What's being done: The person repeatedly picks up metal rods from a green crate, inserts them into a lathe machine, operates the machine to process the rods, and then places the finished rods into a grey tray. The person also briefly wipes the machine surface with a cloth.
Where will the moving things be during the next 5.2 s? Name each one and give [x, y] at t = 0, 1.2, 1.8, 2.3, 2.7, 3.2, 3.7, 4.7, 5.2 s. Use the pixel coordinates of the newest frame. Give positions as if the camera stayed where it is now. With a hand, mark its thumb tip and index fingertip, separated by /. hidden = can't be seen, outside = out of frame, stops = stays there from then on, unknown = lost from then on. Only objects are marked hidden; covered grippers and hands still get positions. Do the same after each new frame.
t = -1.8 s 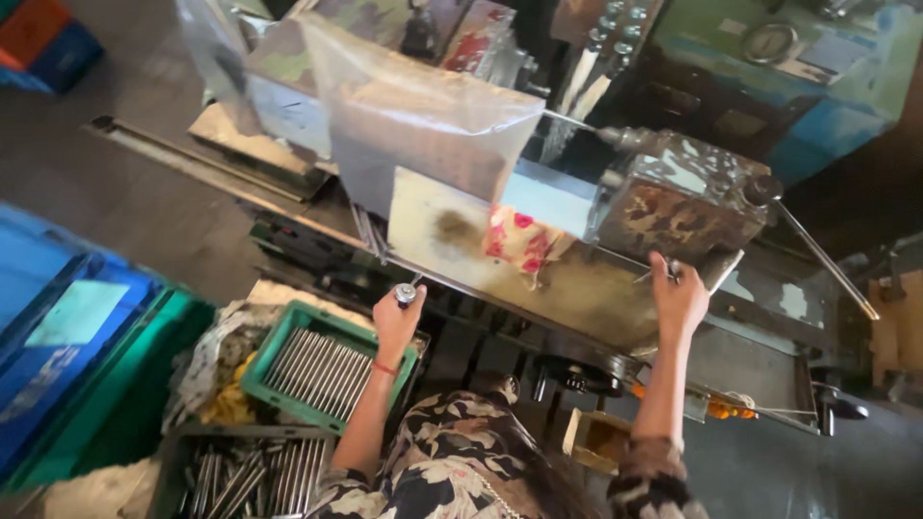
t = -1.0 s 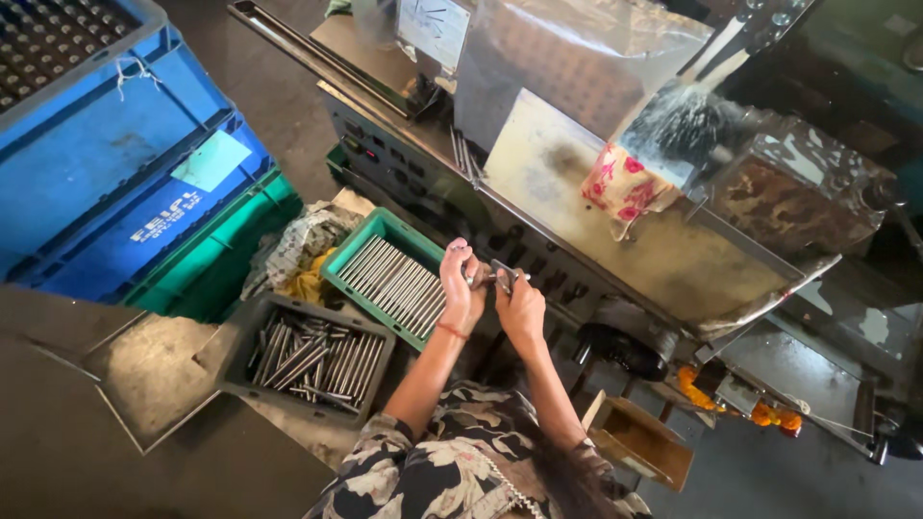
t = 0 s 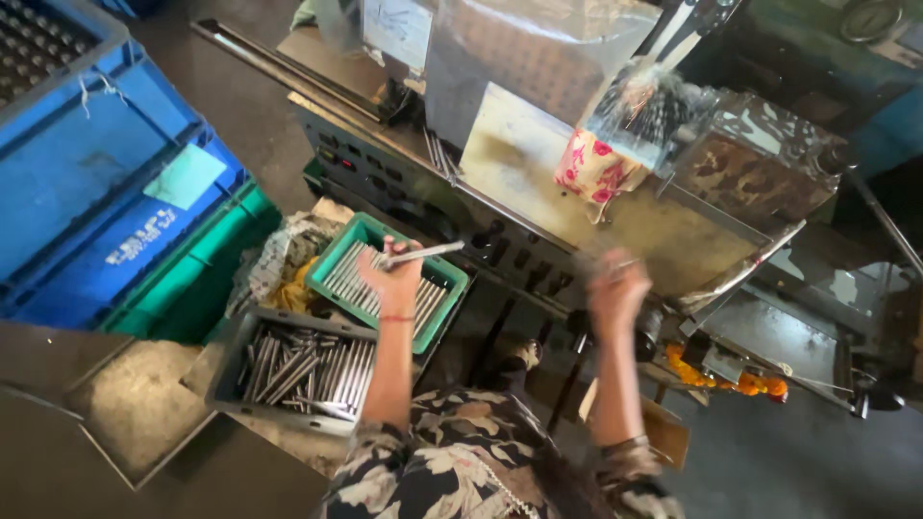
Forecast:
steel rod: [424, 252] [424, 285] [434, 302] [431, 309] hidden hidden hidden hidden hidden
steel rod: hidden hidden hidden hidden hidden hidden hidden [507, 296] [503, 322]
ring-shaped lathe dog clamp: [385, 259] [428, 280] [432, 274] [498, 280] [543, 323] [519, 331] [546, 336] [519, 291] [513, 321]
left hand: [376, 240]/[387, 243] [446, 262]/[428, 288] [444, 265]/[449, 276] [438, 303]/[437, 286] [350, 409]/[344, 390] [347, 405]/[342, 399] [350, 411]/[334, 399] [516, 302]/[517, 274] [518, 337]/[518, 314]
right hand: [609, 262]/[604, 263] [468, 268]/[456, 272] [455, 272]/[454, 267] [520, 293]/[520, 288] [561, 334]/[561, 330] [536, 341]/[538, 335] [560, 348]/[562, 342] [549, 306]/[546, 298] [542, 312]/[537, 337]

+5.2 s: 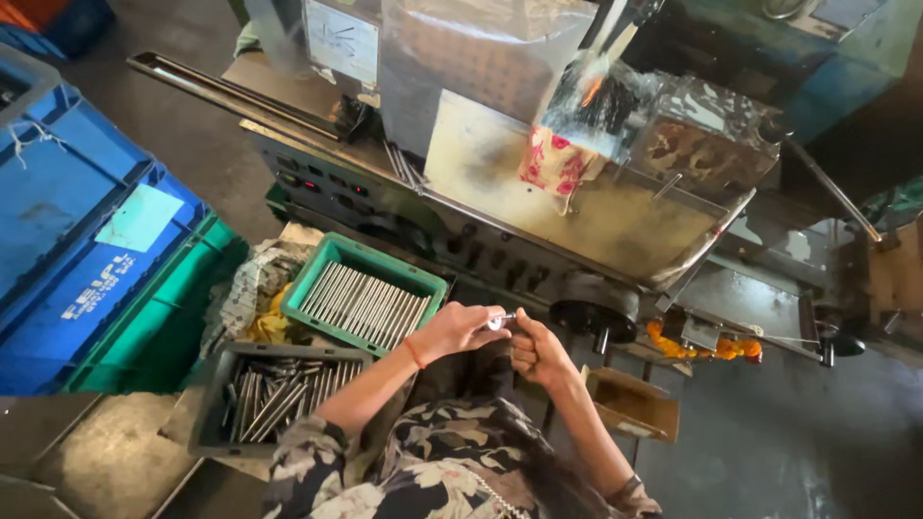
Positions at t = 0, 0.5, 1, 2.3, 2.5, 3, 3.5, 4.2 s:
steel rod: hidden hidden hidden hidden hidden [590, 74] [590, 74] [576, 87]
steel rod: [487, 323] [491, 298] [461, 326] [500, 309] [512, 277] [593, 162] [577, 123] [577, 97]
ring-shaped lathe dog clamp: [498, 320] [498, 294] [490, 285] [527, 270] [541, 243] [613, 129] [569, 95] [552, 81]
long metal tailstock lever: [834, 189] [834, 189] [834, 189] [834, 189] [834, 189] [834, 189] [813, 218] [824, 199]
left hand: [504, 336]/[501, 313] [518, 299]/[505, 286] [505, 290]/[500, 293] [541, 280]/[534, 277] [556, 254]/[548, 252] [622, 119]/[615, 125] [588, 84]/[577, 75] [582, 82]/[560, 79]
right hand: [524, 307]/[523, 332] [538, 284]/[528, 301] [515, 305]/[523, 299] [548, 309]/[545, 323] [561, 282]/[555, 300] [784, 185]/[780, 185] [864, 247]/[857, 280] [881, 244]/[865, 277]

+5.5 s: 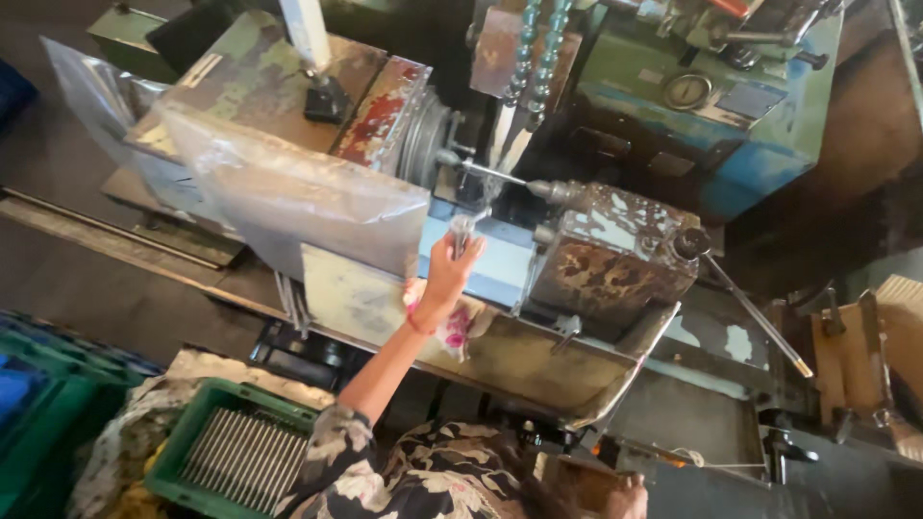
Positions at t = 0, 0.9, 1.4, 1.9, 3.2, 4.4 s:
steel rod: [460, 241] [285, 409] [257, 483] [249, 448] hidden hidden
ring-shaped lathe dog clamp: [463, 223] [285, 408] [269, 468] [247, 438] [394, 466] [311, 470]
left hand: [482, 239]/[475, 250] [318, 380]/[310, 401] [304, 428]/[276, 458] [282, 406]/[289, 411] outside [350, 448]/[345, 427]
right hand: [649, 448]/[629, 453] [331, 390]/[330, 408] [323, 408]/[322, 420] [295, 409]/[296, 404] [448, 445]/[447, 441] [375, 444]/[372, 432]

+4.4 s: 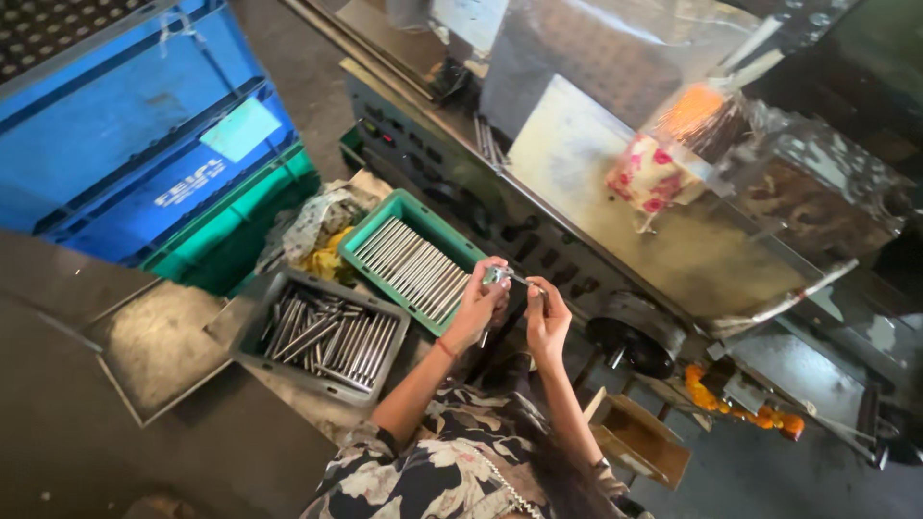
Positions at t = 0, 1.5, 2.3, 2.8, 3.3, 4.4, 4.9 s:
steel rod: [489, 310] [534, 298] [523, 320] [480, 337] [418, 314] [685, 148] [669, 154]
ring-shaped lathe dog clamp: [498, 274] [539, 294] [552, 290] [495, 296] [409, 296] hidden hidden
left hand: [508, 285]/[506, 268] [565, 302]/[551, 299] [576, 301]/[562, 301] [492, 287]/[477, 303] [412, 274]/[407, 293] [706, 101]/[686, 103] [688, 104]/[678, 106]
right hand: [533, 287]/[530, 279] [569, 325]/[562, 313] [571, 327]/[557, 351] [533, 342]/[544, 357] [576, 339]/[569, 352] outside outside

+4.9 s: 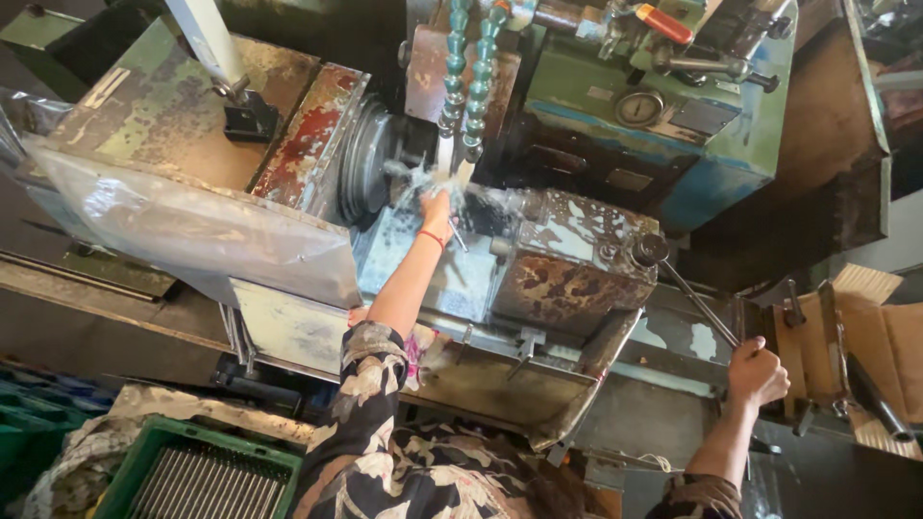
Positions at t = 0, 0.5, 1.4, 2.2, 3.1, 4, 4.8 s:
steel rod: hidden hidden [464, 205] [444, 209] [438, 195] [406, 282] [248, 454]
steel rod: [454, 231] [453, 232] [469, 209] [460, 204] [452, 185] [448, 184] hidden
ring-shaped lathe dog clamp: hidden hidden [444, 173] [421, 191] [411, 184] [406, 270] [250, 449]
ring-shaped lathe dog clamp: hidden hidden hidden [434, 189] [421, 176] [416, 175] hidden
left hand: [450, 178]/[445, 180] [452, 176]/[446, 183] [475, 178]/[458, 165] [458, 185]/[439, 181] [445, 168]/[418, 164] [433, 278]/[423, 293] [267, 426]/[267, 454]
right hand: [763, 329]/[753, 355] [764, 331]/[757, 357] [773, 331]/[764, 356] [776, 329]/[765, 354] [762, 342]/[755, 369] [623, 459]/[614, 454] [298, 427]/[300, 444]

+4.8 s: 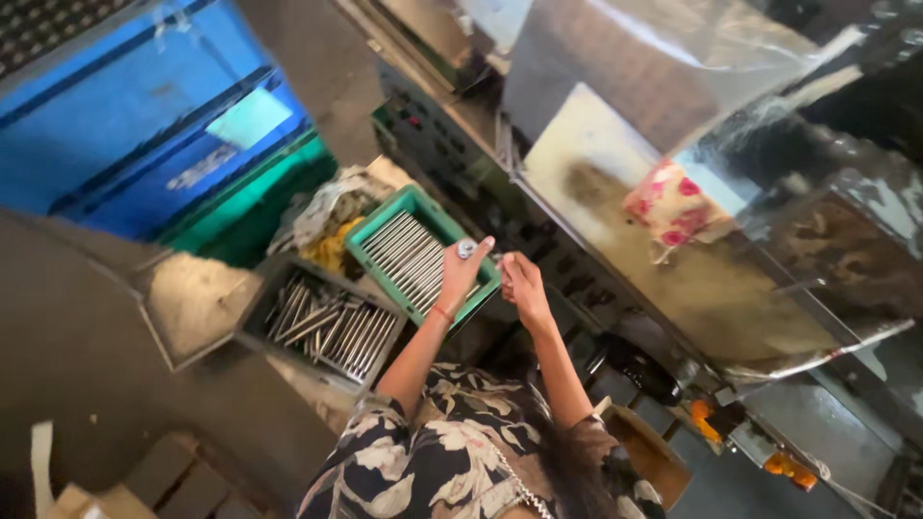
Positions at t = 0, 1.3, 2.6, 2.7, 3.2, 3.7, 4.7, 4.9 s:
steel rod: hidden hidden [406, 304] [436, 298] [508, 288] [507, 279] [511, 332] [517, 343]
ring-shaped lathe dog clamp: [469, 249] [474, 219] [537, 315] [525, 305] [520, 282] [517, 273] [549, 304] [553, 306]
left hand: [488, 240]/[476, 261] [486, 241]/[483, 244] [415, 305]/[410, 295] [447, 295]/[444, 287] [526, 289]/[524, 267] [537, 286]/[528, 278] [560, 316]/[557, 311] [568, 320]/[560, 313]
right hand: [512, 254]/[505, 268] [506, 223]/[501, 218] [560, 333]/[561, 325] [549, 322]/[551, 313] [559, 305]/[549, 298] [550, 301]/[548, 303] [551, 353]/[546, 359] [568, 354]/[561, 362]

